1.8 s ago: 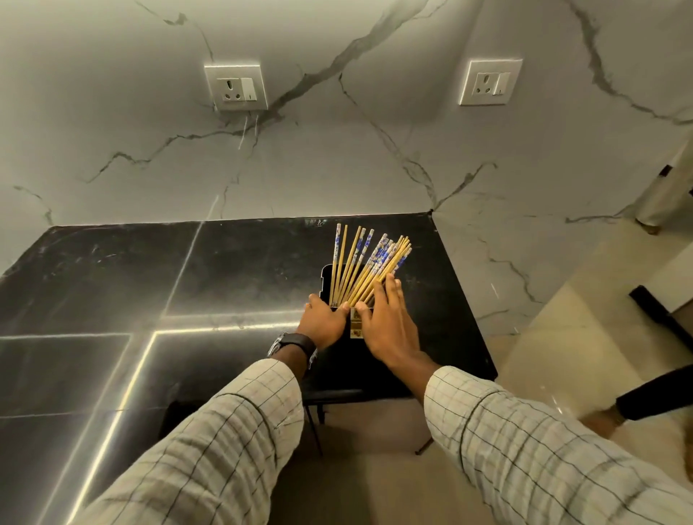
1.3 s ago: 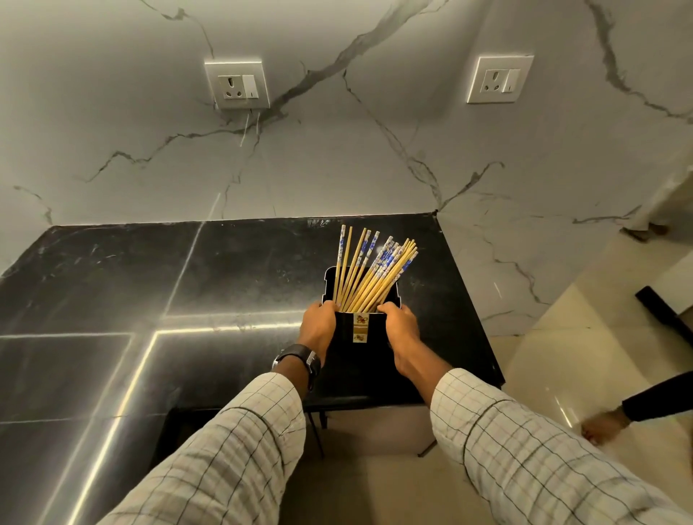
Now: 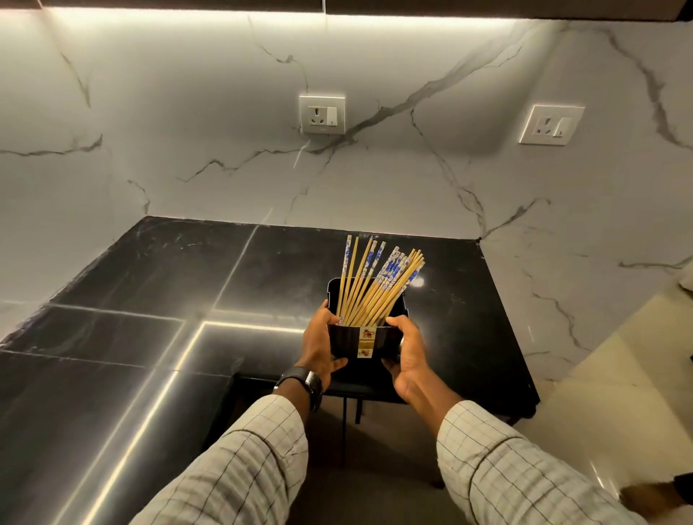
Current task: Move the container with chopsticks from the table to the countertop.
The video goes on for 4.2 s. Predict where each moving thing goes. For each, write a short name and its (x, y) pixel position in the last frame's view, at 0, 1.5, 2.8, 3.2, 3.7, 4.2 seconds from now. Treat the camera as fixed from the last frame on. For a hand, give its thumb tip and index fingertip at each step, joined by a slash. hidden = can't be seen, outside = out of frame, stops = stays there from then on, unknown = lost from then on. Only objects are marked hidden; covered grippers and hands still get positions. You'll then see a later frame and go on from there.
black plastic container: (365, 328) outside hidden hidden hidden hidden
left hand: (339, 318)/(345, 310) outside unknown
right hand: (387, 321)/(384, 321) outside unknown

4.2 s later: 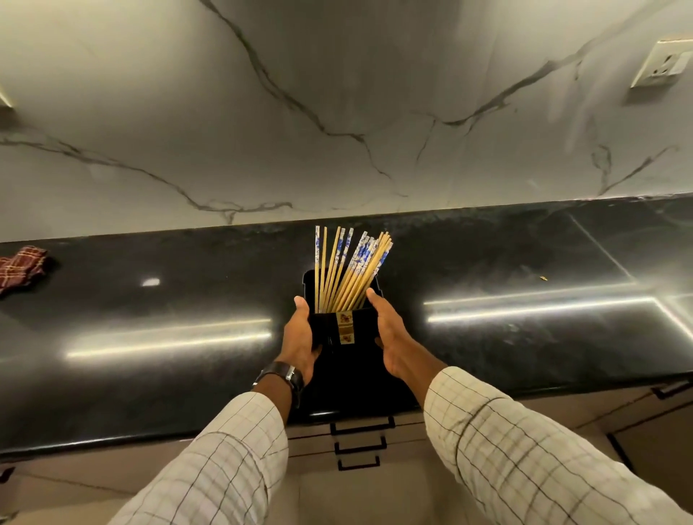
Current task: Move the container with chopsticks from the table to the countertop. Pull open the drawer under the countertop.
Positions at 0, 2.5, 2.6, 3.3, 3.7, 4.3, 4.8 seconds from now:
kitchen drawer with black handle: (361, 424) (361, 430) (361, 432) (365, 467) (367, 479) (373, 441) (373, 441)
left hand: (303, 298)/(330, 305) (343, 451)/(346, 449) (342, 458)/(346, 456) outside outside outside (361, 473)/(366, 472)
right hand: (370, 294)/(366, 301) (394, 456)/(393, 440) (397, 461)/(392, 447) outside/(404, 524) outside outside (413, 441)/(417, 454)

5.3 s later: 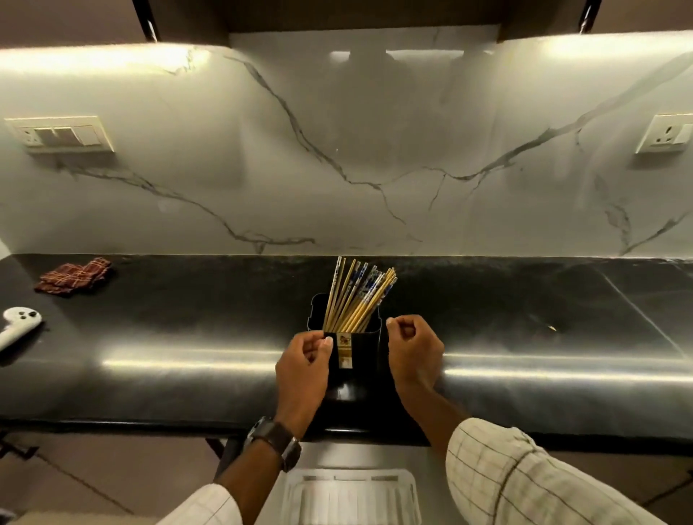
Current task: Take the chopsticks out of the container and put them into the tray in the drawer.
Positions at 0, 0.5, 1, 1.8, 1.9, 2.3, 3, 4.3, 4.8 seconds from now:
bunch of blue-patterned wooden chopsticks: hidden (366, 301) (365, 299) (362, 252) (362, 259) (306, 288) (321, 345) hidden hidden
left hand: (329, 340)/(325, 333) (333, 303)/(331, 297) (336, 303)/(339, 300) (361, 277)/(369, 274) (359, 278)/(369, 279) (302, 277)/(316, 273) (303, 325)/(308, 319) unknown
right hand: (394, 317)/(394, 322) (378, 283)/(382, 289) (371, 279)/(378, 287) (368, 232)/(372, 226) (375, 234)/(378, 225) (444, 244)/(446, 242) (365, 371)/(363, 367) unknown

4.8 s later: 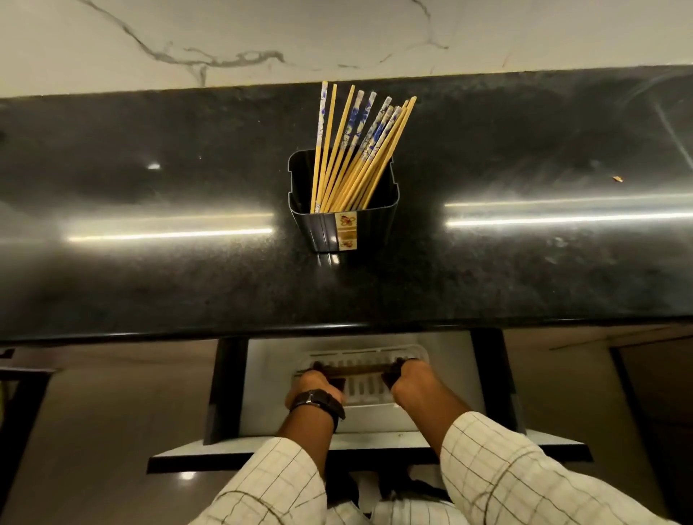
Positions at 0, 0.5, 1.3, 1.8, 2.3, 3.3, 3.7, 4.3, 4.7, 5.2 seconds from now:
bunch of blue-patterned wooden chopsticks: hidden hidden hidden (369, 162) (379, 151) (381, 168) (386, 175) (380, 165) (387, 40) (269, 136)

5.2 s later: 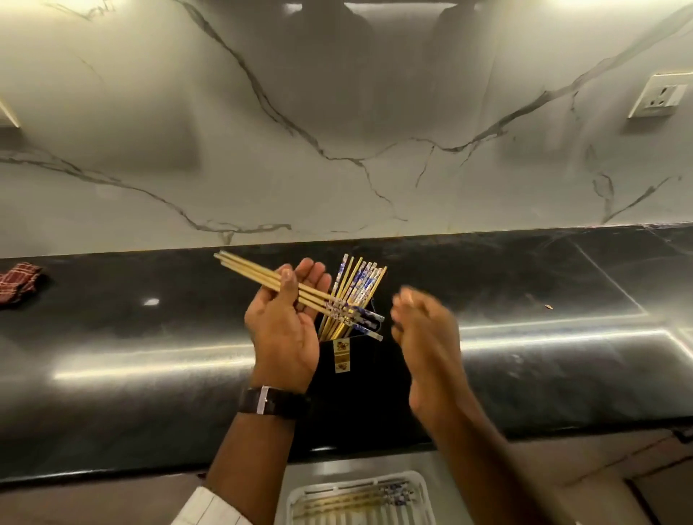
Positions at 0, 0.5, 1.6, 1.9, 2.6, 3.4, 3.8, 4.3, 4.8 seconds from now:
bunch of blue-patterned wooden chopsticks: (300, 293) (307, 408) (357, 519) (357, 506) stops
bunch of blue-patterned wooden chopsticks: hidden hidden hidden hidden hidden (361, 304) (369, 295) (360, 265) (346, 322)
left hand: (291, 276)/(296, 270) (313, 395)/(315, 391) (336, 510)/(321, 513) (324, 507)/(329, 513) (299, 430)/(301, 446) (321, 314)/(329, 315) (325, 318)/(331, 315) (362, 274)/(374, 268) (344, 318)/(363, 316)
right hand: (401, 312)/(386, 320) (378, 409)/(370, 404) unknown

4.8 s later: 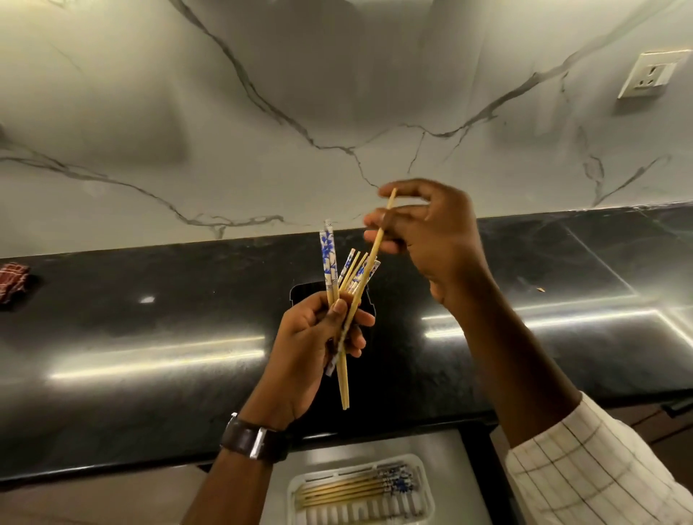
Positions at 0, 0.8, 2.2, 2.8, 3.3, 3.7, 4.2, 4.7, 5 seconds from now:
bunch of blue-patterned wooden chopsticks: (338, 308) (306, 332) (346, 478) (350, 493) (346, 505) (352, 504) (355, 504) (360, 500) (360, 500)
left hand: (336, 305)/(355, 302) (302, 315)/(318, 304) (358, 465)/(368, 485) (304, 496)/(304, 495) (304, 494)/(304, 497) (318, 509)/(320, 502) (310, 489)/(318, 492) (265, 412)/(269, 433) (271, 318)/(295, 316)
right hand: (388, 211)/(390, 193) (354, 378)/(362, 374) (387, 429)/(380, 424) (400, 489)/(399, 490) (398, 491)/(397, 495) (393, 486)/(394, 490) (402, 474)/(394, 485) (402, 386)/(397, 395) (390, 278)/(391, 273)

